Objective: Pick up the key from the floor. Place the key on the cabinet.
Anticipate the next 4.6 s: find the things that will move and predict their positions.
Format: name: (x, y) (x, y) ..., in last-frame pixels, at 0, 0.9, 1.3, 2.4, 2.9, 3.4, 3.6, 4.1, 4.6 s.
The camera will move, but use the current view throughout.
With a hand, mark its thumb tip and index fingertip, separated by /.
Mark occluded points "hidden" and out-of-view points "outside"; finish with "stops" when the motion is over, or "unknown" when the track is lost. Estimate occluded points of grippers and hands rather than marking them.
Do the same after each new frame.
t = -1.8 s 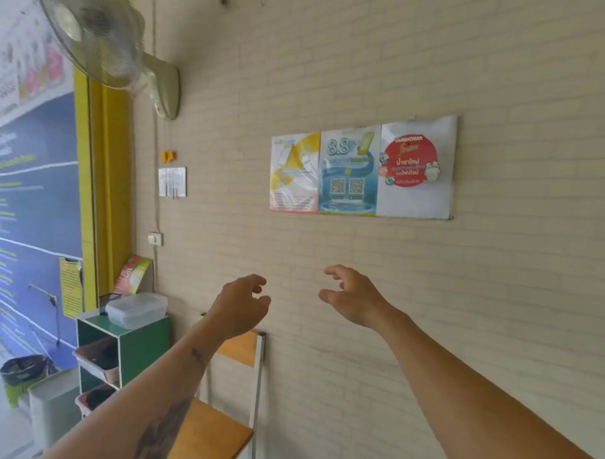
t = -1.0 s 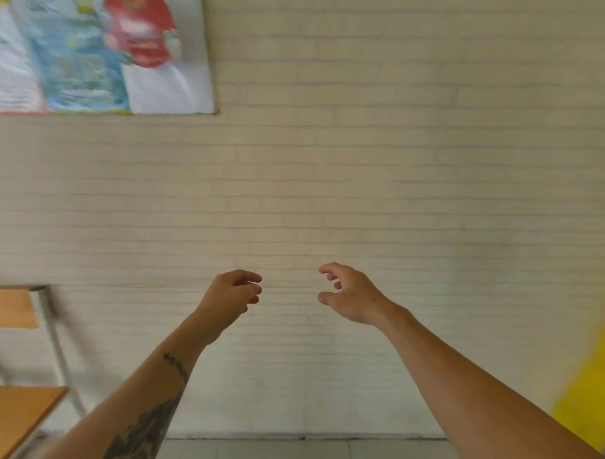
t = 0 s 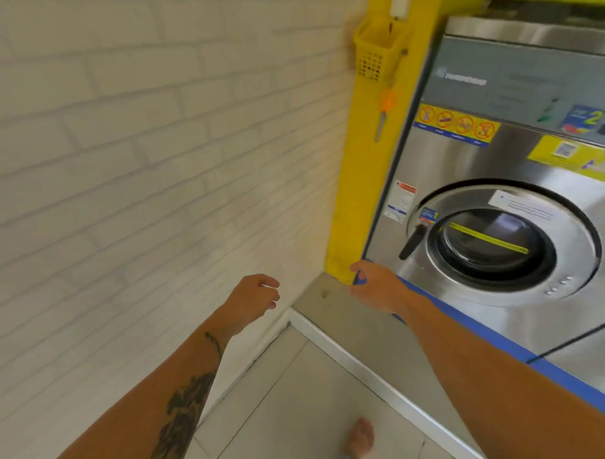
small bunch of metal keys: (325, 293) (325, 293) (325, 293) (331, 294) (322, 264) (320, 214) (324, 220) (222, 340) hidden
left hand: (273, 296)/(279, 289) (326, 292)/(330, 289) (325, 299)/(327, 291) (325, 289)/(328, 290) (315, 262)/(320, 261) (314, 208)/(317, 208) (320, 221)/(320, 217) (218, 364)/(203, 353) unknown
right hand: (351, 287)/(351, 267) (348, 291)/(348, 281) (338, 309)/(340, 296) (336, 313)/(339, 297) (337, 272)/(333, 266) (341, 226)/(333, 216) (350, 226)/(337, 216) (264, 305)/(235, 301) unknown

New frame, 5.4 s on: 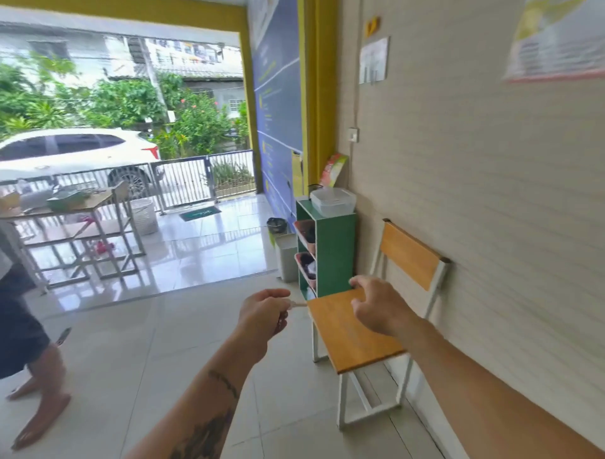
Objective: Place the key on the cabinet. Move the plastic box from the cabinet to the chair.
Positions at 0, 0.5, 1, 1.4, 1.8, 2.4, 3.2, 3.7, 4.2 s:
small bunch of metal keys: (294, 305) (251, 230) (271, 196) (290, 185) (301, 189) (312, 201) (309, 198) hidden hidden
left hand: (287, 307)/(290, 297) (243, 226)/(246, 220) (267, 194)/(269, 191) (287, 184)/(289, 181) (298, 189)/(300, 186) (309, 200)/(312, 199) (310, 194)/(312, 193) (313, 199)/(314, 198) (313, 200)/(314, 199)
right hand: (355, 299)/(350, 279) (280, 226)/(280, 221) (290, 199)/(292, 195) (305, 187)/(307, 185) (310, 189)/(315, 187) (311, 195)/(315, 190) (311, 195)/(316, 190) stops

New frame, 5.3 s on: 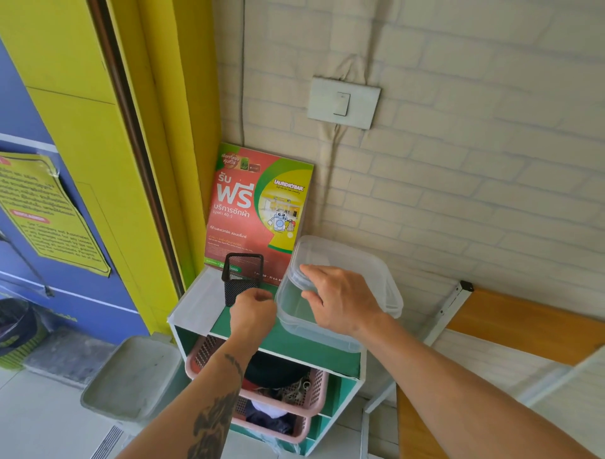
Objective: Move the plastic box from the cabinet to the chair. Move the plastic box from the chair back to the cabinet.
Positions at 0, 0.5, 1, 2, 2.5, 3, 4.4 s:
clear plastic box lid: (344, 276) (340, 283) (336, 287) (507, 425) (464, 453) (463, 456) (471, 427)
left hand: (266, 301)/(275, 294) (294, 278)/(296, 274) (293, 281)/(295, 271) (466, 433)/(462, 408) (432, 454)/(428, 439) (429, 457)/(421, 433) (255, 322)/(260, 307)
right hand: (306, 292)/(305, 271) (322, 298)/(325, 272) (378, 292)/(389, 275) (559, 449)/(549, 410) outside/(495, 445) outside/(487, 444) (367, 314)/(387, 294)

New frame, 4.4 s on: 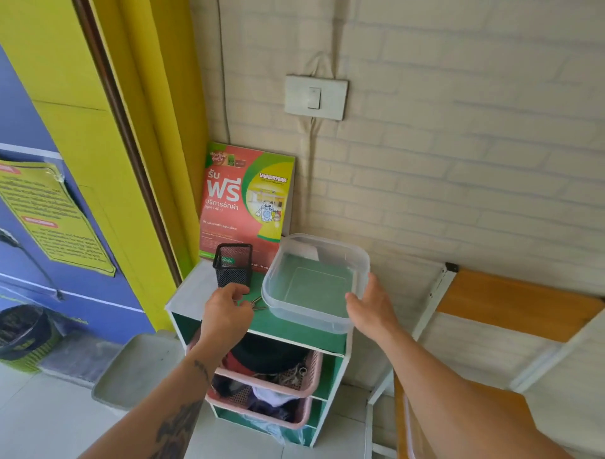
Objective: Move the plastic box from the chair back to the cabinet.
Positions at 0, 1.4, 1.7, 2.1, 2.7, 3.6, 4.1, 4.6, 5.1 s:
small bunch of metal keys: (255, 303) (303, 265) (304, 268) (308, 287) stops
clear plastic box lid: (416, 431) (416, 431) (416, 431) (416, 431) (416, 431) (458, 432) (444, 438) (471, 425) (508, 365)
left hand: (243, 303)/(249, 290) (303, 268)/(310, 267) (306, 269)/(312, 268) (296, 276)/(306, 275) (330, 276)/(343, 275) (434, 426)/(429, 411) (428, 439)/(411, 413) (444, 416)/(430, 389) (455, 357)/(445, 324)
right hand: (349, 293)/(369, 275) (352, 306)/(363, 270) (351, 307)/(361, 280) (352, 306)/(356, 286) (397, 307)/(398, 288) (503, 453)/(495, 428) outside/(485, 445) (520, 453)/(518, 440) (563, 387)/(554, 367)

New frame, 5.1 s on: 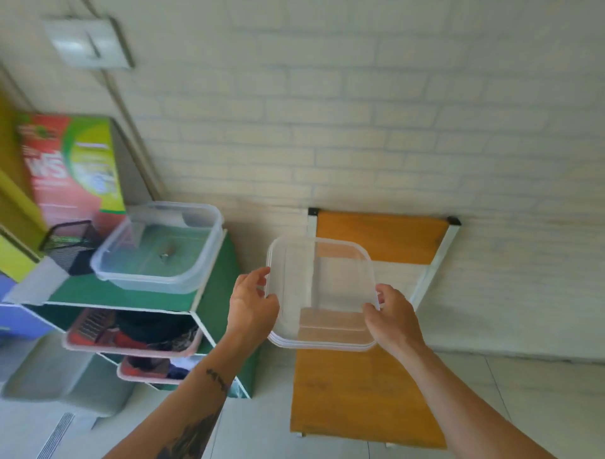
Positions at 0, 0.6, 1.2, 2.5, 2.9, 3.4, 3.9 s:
clear plastic box lid: (321, 293) (165, 227) (124, 234) (150, 235) (152, 237) (159, 238) (161, 240)
left hand: (269, 295)/(269, 267) (121, 228)/(127, 204) (103, 244)/(113, 221) (148, 229)/(150, 209) (149, 228)/(151, 210) (156, 221)/(161, 202) (150, 216)/(156, 195)
right hand: (368, 304)/(372, 289) (237, 236)/(249, 222) (176, 249)/(184, 250) (167, 239)/(198, 211) (165, 239)/(197, 212) (174, 230)/(196, 204) (175, 225)/(197, 199)

